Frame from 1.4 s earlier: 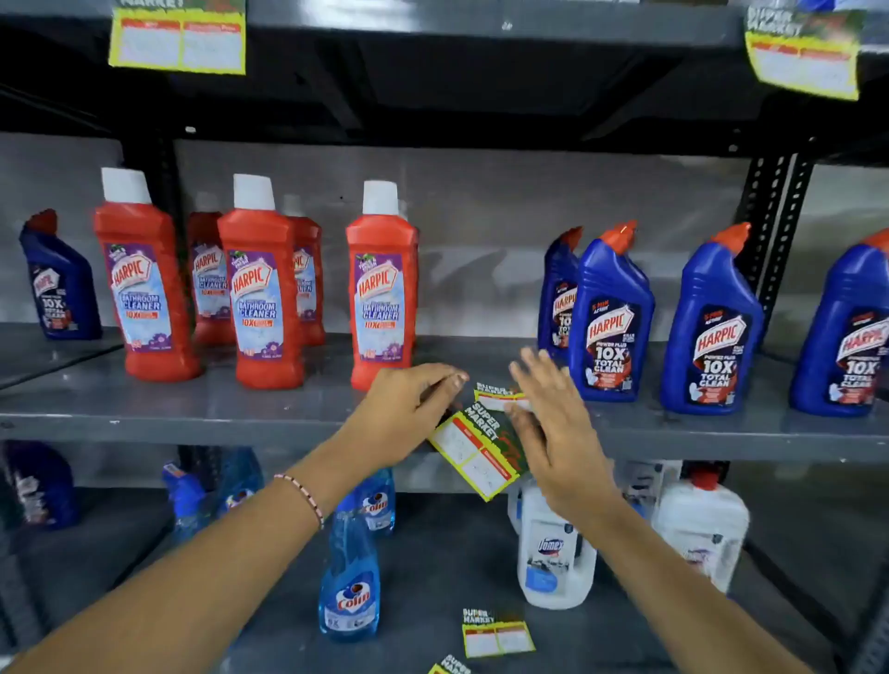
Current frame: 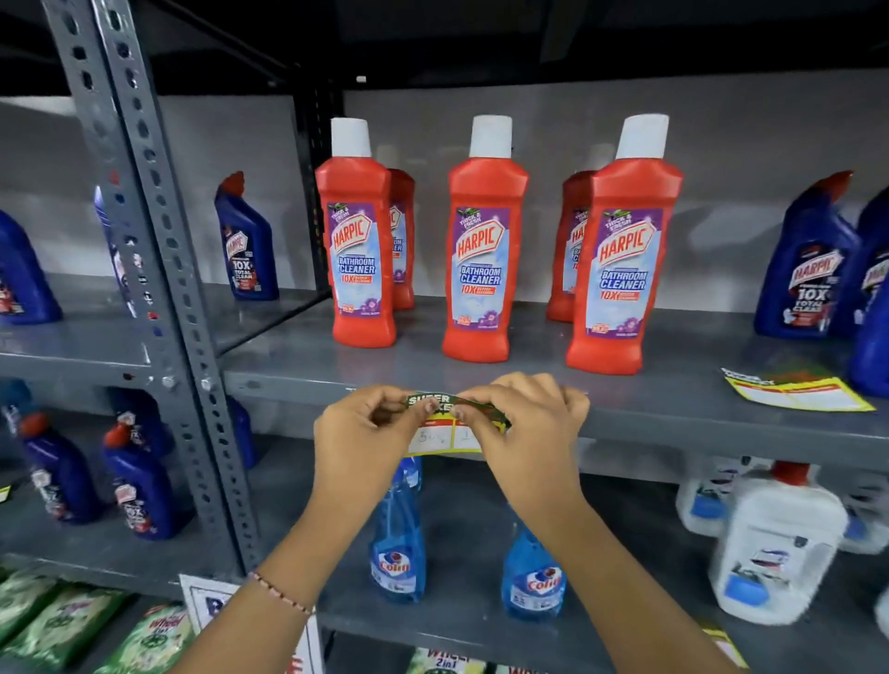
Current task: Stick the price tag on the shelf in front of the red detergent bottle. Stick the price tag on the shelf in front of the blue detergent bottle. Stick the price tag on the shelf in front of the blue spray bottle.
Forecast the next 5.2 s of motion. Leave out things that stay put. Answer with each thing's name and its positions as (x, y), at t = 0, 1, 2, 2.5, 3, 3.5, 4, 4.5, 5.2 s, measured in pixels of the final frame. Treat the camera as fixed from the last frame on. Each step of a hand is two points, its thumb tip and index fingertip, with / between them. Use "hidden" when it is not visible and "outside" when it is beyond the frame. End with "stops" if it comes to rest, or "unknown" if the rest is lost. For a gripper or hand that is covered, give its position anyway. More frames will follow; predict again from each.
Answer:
yellow and green price tag: (797, 392) (752, 391) outside outside outside stops
yellow and green price tag: outside outside outside outside outside outside outside outside (445, 663)
left hand: (432, 402)/(427, 403) (659, 392)/(665, 381) outside outside outside outside/(663, 642) outside (433, 650)/(426, 658) (411, 636)/(401, 625)
right hand: (456, 406)/(461, 397) (774, 384)/(810, 376) outside outside outside outside/(731, 660) outside (471, 648)/(474, 643) (470, 662)/(497, 655)

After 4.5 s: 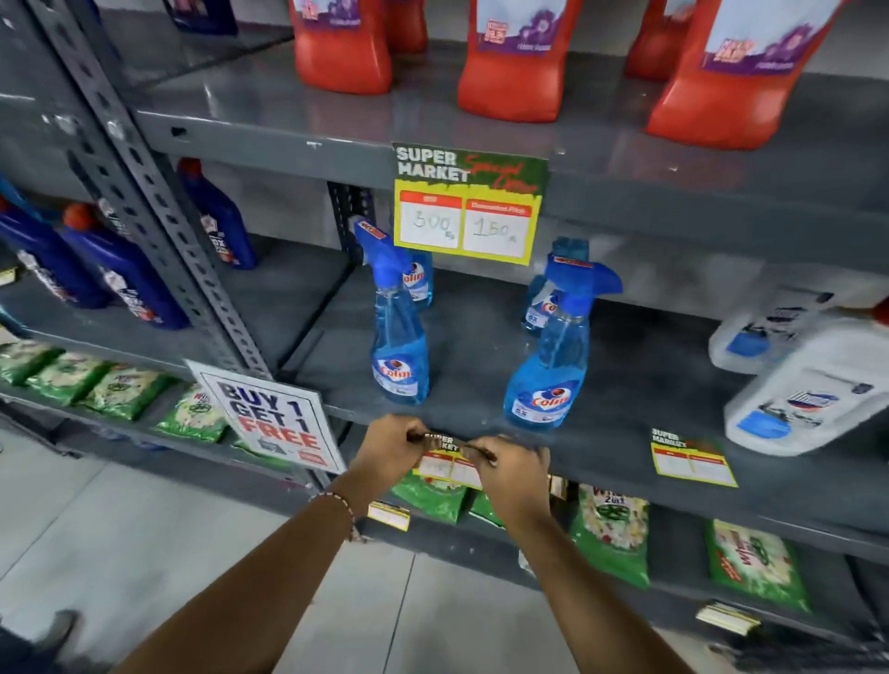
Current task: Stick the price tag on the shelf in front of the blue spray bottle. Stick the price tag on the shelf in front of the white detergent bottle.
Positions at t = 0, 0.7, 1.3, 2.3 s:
yellow and green price tag: (692, 459) (692, 459) (672, 457) (875, 586)
left hand: (432, 443)/(424, 449) (411, 431)/(402, 421) (623, 458)/(627, 439) (877, 556)/(869, 567)
right hand: (468, 445)/(471, 441) (466, 455)/(493, 453) (668, 462)/(718, 430) outside

